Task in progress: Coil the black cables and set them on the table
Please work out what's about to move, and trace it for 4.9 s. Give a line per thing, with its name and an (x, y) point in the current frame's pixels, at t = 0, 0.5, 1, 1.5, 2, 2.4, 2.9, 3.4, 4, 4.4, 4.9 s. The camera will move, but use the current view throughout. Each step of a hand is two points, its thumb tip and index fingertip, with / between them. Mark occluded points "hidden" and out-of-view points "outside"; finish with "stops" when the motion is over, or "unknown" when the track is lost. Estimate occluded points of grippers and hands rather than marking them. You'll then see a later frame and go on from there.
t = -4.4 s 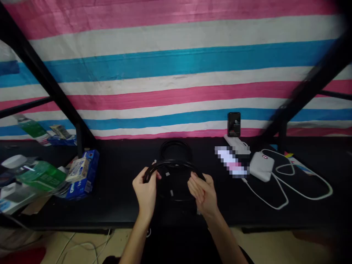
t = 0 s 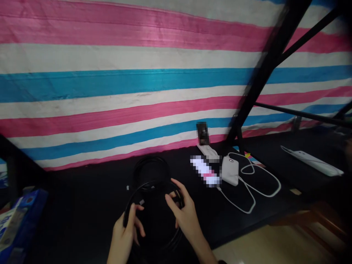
black cable with silver plugs: (154, 216) (148, 209) (139, 174) (148, 173) stops
left hand: (136, 205)/(141, 208) (128, 202)/(138, 208) (135, 181)/(135, 180) (134, 175)/(134, 183) (135, 177)/(131, 170) (133, 177)/(131, 170) (128, 180)/(128, 176) (131, 183)/(132, 179) (129, 182)/(131, 180) (131, 180)/(129, 172) (154, 189)/(153, 182)
right hand: (167, 194)/(171, 181) (163, 191)/(161, 187) (156, 172)/(152, 171) (163, 167)/(161, 166) (165, 168)/(164, 164) (166, 166)/(167, 162) (172, 168)/(170, 163) stops

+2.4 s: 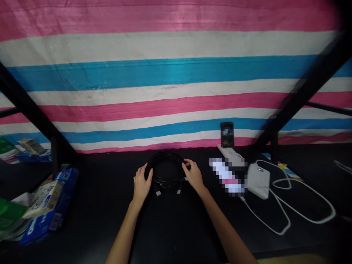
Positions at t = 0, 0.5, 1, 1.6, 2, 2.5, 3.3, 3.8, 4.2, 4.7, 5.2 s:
black cable with silver plugs: (167, 169) (166, 169) (167, 170) (167, 170) (167, 170) (168, 170) (109, 179) (110, 176) (111, 175) (111, 175) (82, 167)
black cable with silver plugs: (167, 172) (167, 172) (167, 172) (167, 172) (167, 172) (169, 173) (109, 182) (111, 179) (114, 176) stops
left hand: (151, 170)/(148, 163) (146, 172)/(146, 169) (149, 176)/(149, 172) (147, 175)/(148, 172) (149, 173)/(147, 165) (171, 186)/(170, 179) (108, 197)/(109, 188) (126, 181)/(121, 173) (121, 177)/(120, 176) (126, 181)/(122, 179) (88, 169)/(92, 169)

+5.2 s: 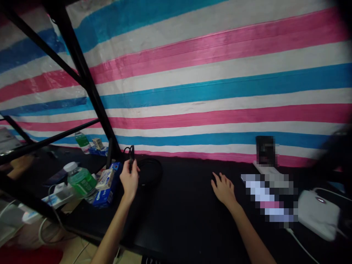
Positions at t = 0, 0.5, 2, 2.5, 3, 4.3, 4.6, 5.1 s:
black cable with silver plugs: (131, 160) (187, 191) (198, 181) (187, 188) (183, 185) (193, 186) (195, 189) (196, 197)
left hand: (137, 162)/(138, 163) (191, 203)/(194, 197) (142, 203)/(142, 200) (96, 195)/(98, 200) unknown
right hand: (214, 181)/(214, 174) (206, 173)/(193, 182) (243, 165)/(233, 164) (261, 170)/(252, 164) (237, 168)/(230, 164) (209, 171)/(206, 166) (208, 178)/(211, 164) (206, 175)/(204, 173)

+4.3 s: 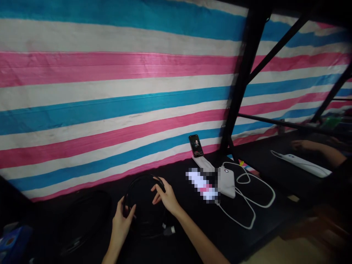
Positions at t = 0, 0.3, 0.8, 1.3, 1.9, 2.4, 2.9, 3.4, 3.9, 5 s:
black cable with silver plugs: (146, 205) (149, 208) (150, 217) (139, 213) (144, 212) (143, 216) (143, 214) (150, 186) (143, 189) (146, 211)
left hand: (135, 204)/(125, 195) (134, 203)/(128, 196) (138, 204)/(135, 201) (123, 202)/(127, 197) (129, 204)/(124, 203) (128, 202)/(128, 200) (129, 200)/(130, 201) (142, 203)/(140, 197) (143, 203)/(151, 203) (135, 204)/(132, 219)
right hand: (156, 184)/(154, 178) (157, 190)/(159, 174) (155, 188)/(155, 185) (150, 187)/(150, 195) (150, 191)/(151, 195) (151, 195)/(149, 184) (151, 187)/(153, 194) (166, 175)/(164, 183) (160, 182)/(158, 191) (154, 186)/(152, 184)

